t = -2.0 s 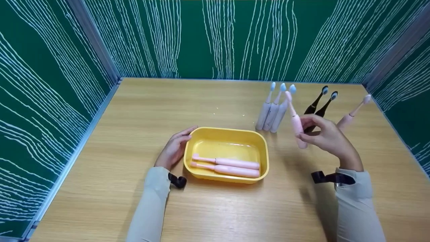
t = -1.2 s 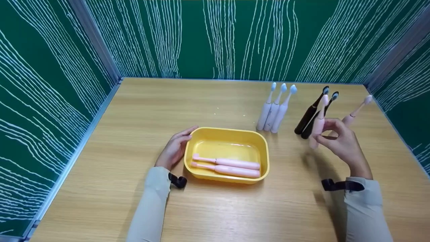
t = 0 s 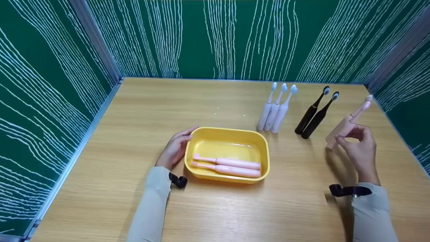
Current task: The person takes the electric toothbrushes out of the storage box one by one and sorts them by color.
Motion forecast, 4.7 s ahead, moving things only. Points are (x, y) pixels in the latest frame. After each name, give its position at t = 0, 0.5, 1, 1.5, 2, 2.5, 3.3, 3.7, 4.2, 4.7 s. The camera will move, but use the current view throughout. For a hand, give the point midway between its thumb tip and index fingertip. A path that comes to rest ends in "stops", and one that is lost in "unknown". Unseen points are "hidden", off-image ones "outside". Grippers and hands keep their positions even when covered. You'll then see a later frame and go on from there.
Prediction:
right hand: (351, 129) (359, 130) (357, 130) (356, 130) (355, 131) (355, 130) (368, 126) (369, 123) (361, 118) (339, 115)

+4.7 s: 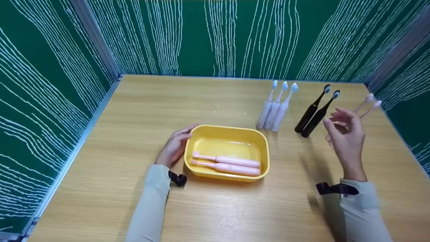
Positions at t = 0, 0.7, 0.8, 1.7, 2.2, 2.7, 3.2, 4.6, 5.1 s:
right hand: (340, 113) (297, 117) (292, 118) (260, 135) (249, 144) (244, 149) (242, 154) (242, 161) (242, 163)

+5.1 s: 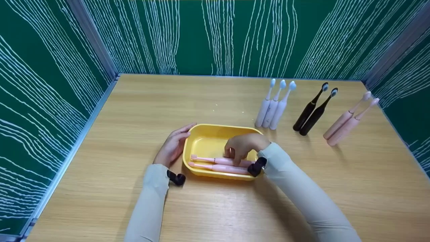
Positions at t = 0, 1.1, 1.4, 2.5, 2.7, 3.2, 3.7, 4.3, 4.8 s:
pink electric toothbrush: (226, 161) (227, 161) (228, 160) (233, 145) (233, 143) (235, 135) (245, 130) (259, 128) (271, 126)
right hand: (241, 161) (241, 160) (242, 158) (246, 146) (246, 145) (249, 136) (257, 132) (271, 132) (282, 130)

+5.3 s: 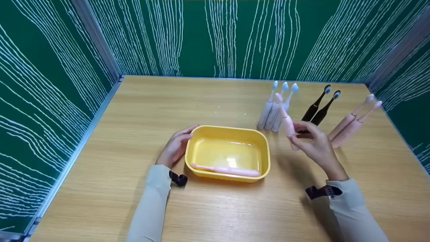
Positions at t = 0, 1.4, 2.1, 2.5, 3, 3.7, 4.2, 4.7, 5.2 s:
pink electric toothbrush: (288, 125) (343, 127) (359, 132) stops
right hand: (299, 130) (346, 129) (361, 131) (362, 132) (363, 134) stops

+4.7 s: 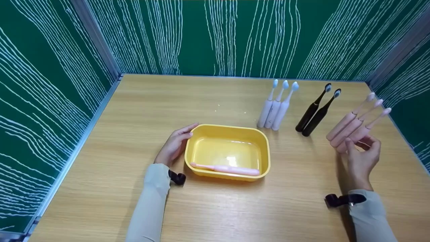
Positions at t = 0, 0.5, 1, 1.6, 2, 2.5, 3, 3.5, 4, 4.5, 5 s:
right hand: (364, 135) (364, 135) (368, 133) (374, 126) (347, 122) (313, 122) (283, 131) (263, 143) (253, 153) (245, 159) (244, 161)

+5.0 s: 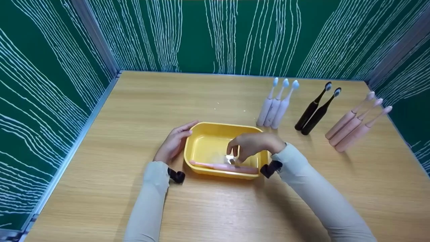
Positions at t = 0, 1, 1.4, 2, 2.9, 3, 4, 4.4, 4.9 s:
pink electric toothbrush: (226, 167) (226, 167) (225, 167) (225, 166) (228, 163) (229, 163) (229, 150) (233, 145) (242, 140)
right hand: (243, 159) (241, 165) (242, 166) (241, 165) (243, 162) (243, 162) (244, 152) (248, 147) (257, 143)

